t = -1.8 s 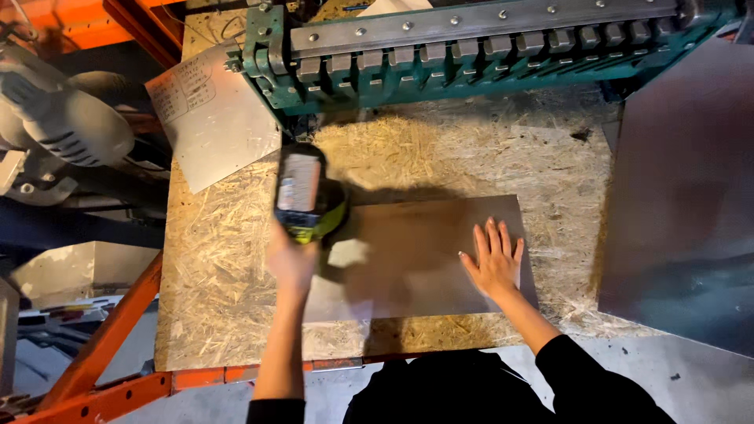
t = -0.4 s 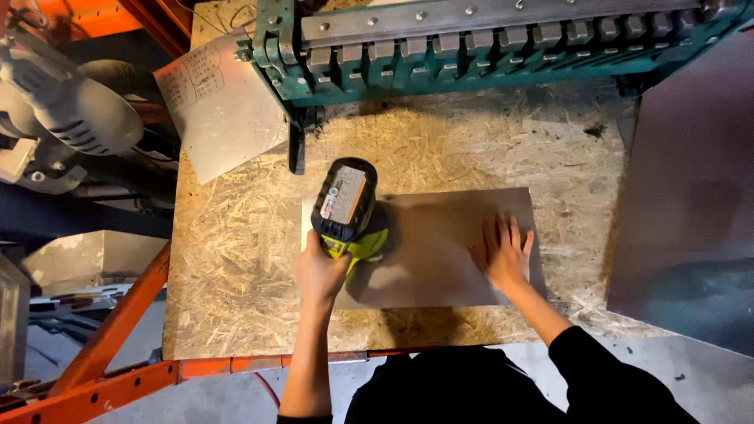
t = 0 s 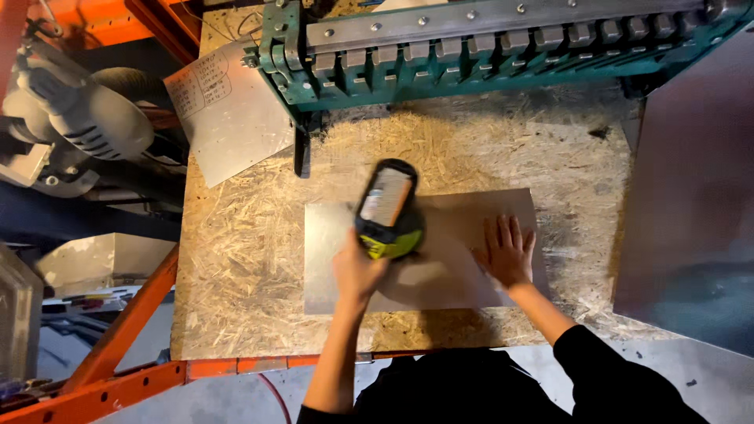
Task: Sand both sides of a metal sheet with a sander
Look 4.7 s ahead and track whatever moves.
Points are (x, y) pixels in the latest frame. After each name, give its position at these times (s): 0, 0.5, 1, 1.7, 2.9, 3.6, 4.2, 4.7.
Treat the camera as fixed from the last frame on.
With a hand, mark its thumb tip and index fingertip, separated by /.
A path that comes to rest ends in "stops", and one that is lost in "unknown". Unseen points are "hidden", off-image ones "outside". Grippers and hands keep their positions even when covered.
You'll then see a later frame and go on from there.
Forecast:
green and black cordless sander: (389, 214) (389, 214) (398, 232) (349, 224) (305, 282) (310, 277) (332, 276) (308, 295)
left hand: (387, 251)/(363, 234) (384, 257)/(365, 237) (389, 277)/(368, 243) (352, 267)/(328, 251) (294, 330)/(275, 291) (304, 323)/(282, 288) (328, 324)/(300, 297) (305, 341)/(278, 310)
right hand: (473, 250)/(486, 220) (475, 249)/(488, 221) (477, 250)/(491, 221) (489, 253)/(493, 226) (488, 247)/(502, 221) (483, 249)/(496, 221) stops

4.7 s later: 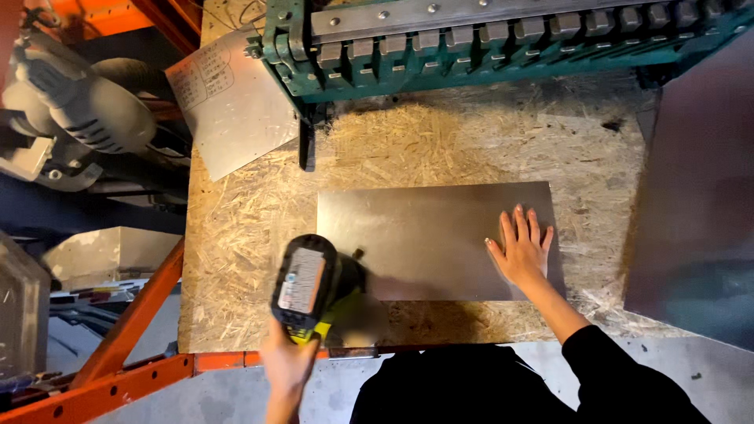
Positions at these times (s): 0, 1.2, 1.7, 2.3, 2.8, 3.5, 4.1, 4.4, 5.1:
green and black cordless sander: (316, 291) (364, 243) (418, 244) (422, 260) (379, 201) (341, 211) (347, 242) (347, 244) (330, 248)
left hand: (314, 337)/(286, 307) (364, 293)/(343, 272) (405, 291)/(385, 261) (411, 306)/(390, 271) (378, 244)/(355, 223) (343, 255)/(319, 238) (352, 281)/(354, 276) (357, 283)/(356, 270) (330, 282)/(328, 285)

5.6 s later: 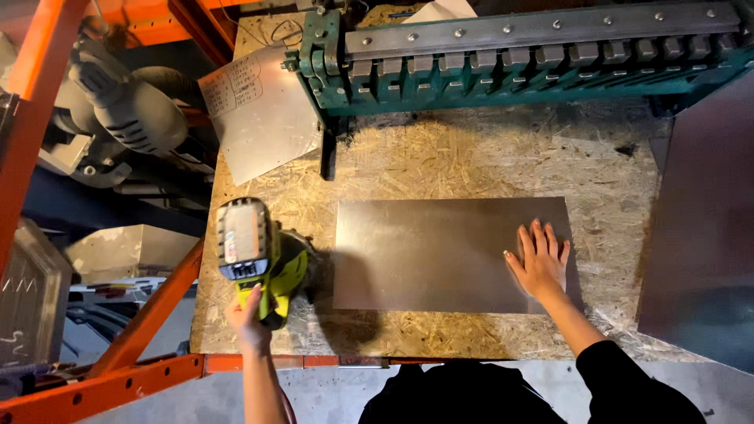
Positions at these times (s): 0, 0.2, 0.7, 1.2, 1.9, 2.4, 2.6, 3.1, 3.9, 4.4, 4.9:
rectangular metal sheet: (455, 254) (455, 254) (455, 252) (456, 255) (457, 253) (464, 261) (469, 268) (483, 243) (485, 224) (489, 259) (474, 273)
left hand: (259, 288)/(259, 295) (241, 299)/(248, 305) (231, 309)/(218, 306) (369, 307)/(353, 285) (339, 274)/(328, 269) (347, 266)/(338, 272) (344, 265)/(341, 279) (342, 257)/(345, 260) (319, 226)/(342, 252) (337, 250)/(334, 260) (349, 276)/(348, 278)
right hand: (509, 253)/(522, 228) (510, 253)/(523, 226) (575, 259)/(588, 254) (557, 262)/(588, 257) (565, 257)/(590, 257) (574, 264)/(586, 264) (586, 268)/(587, 271) (611, 259)/(613, 256) (641, 228)/(623, 244) (626, 244)/(622, 245) (597, 268)/(597, 257)

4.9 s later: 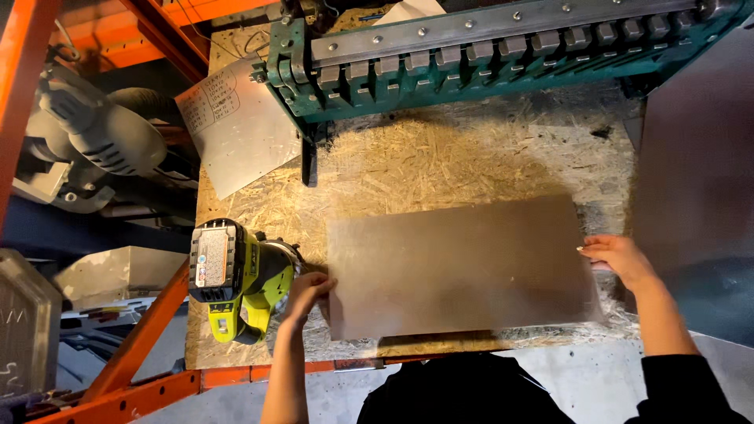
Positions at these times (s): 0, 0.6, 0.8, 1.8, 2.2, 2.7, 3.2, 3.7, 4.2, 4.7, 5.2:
green and black cordless sander: (238, 278) (238, 278) (238, 278) (238, 276) (248, 281) (361, 256) (354, 262) (354, 261) (351, 258) (314, 256) (315, 242)
left hand: (336, 281)/(335, 283) (331, 272)/(328, 284) (319, 279)/(327, 284) (242, 314)/(238, 304) (243, 322)/(242, 318) (357, 301)/(343, 296) (362, 318)/(362, 299) (365, 313)/(366, 301) (360, 302)/(356, 288) (330, 306)/(299, 280) (325, 276)/(297, 258)
right hand: (581, 253)/(581, 242) (561, 238)/(561, 239) (559, 239)/(562, 244) (513, 257)/(526, 231) stops

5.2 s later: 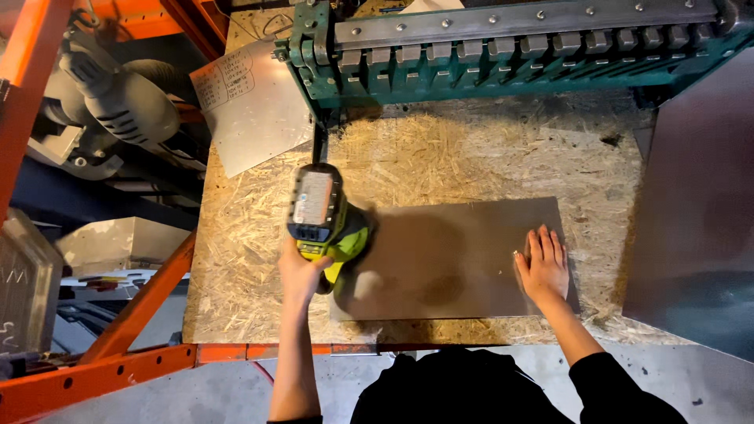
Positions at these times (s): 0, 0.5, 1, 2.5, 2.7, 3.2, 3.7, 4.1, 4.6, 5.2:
green and black cordless sander: (325, 221) (329, 216) (348, 200) (334, 234) (350, 251) (335, 273) (358, 266) (321, 294) (349, 254) (385, 263)
left hand: (333, 255)/(306, 236) (339, 245)/(314, 226) (359, 231)/(335, 209) (339, 265)/(314, 245) (352, 294)/(327, 274) (342, 315)/(317, 289) (360, 312)/(337, 277) (322, 342)/(303, 314) (358, 295)/(332, 273) (380, 310)/(361, 276)

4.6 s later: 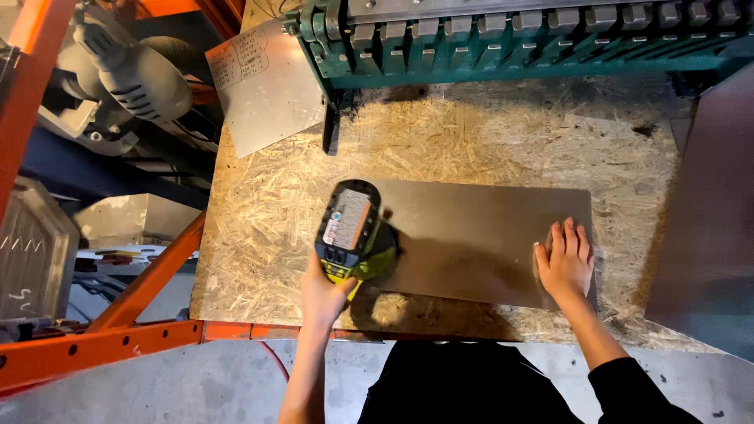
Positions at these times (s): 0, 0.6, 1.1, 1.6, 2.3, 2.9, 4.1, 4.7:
green and black cordless sander: (355, 237) (392, 248) (364, 260) (348, 230) (417, 237) (374, 258) (341, 257) (363, 237)
left hand: (362, 279)/(337, 256) (384, 295)/(366, 260) (357, 309)/(339, 262) (358, 270)/(331, 241) (420, 288)/(393, 262) (376, 305)/(355, 276) (350, 304)/(325, 275) (371, 284)/(353, 265)

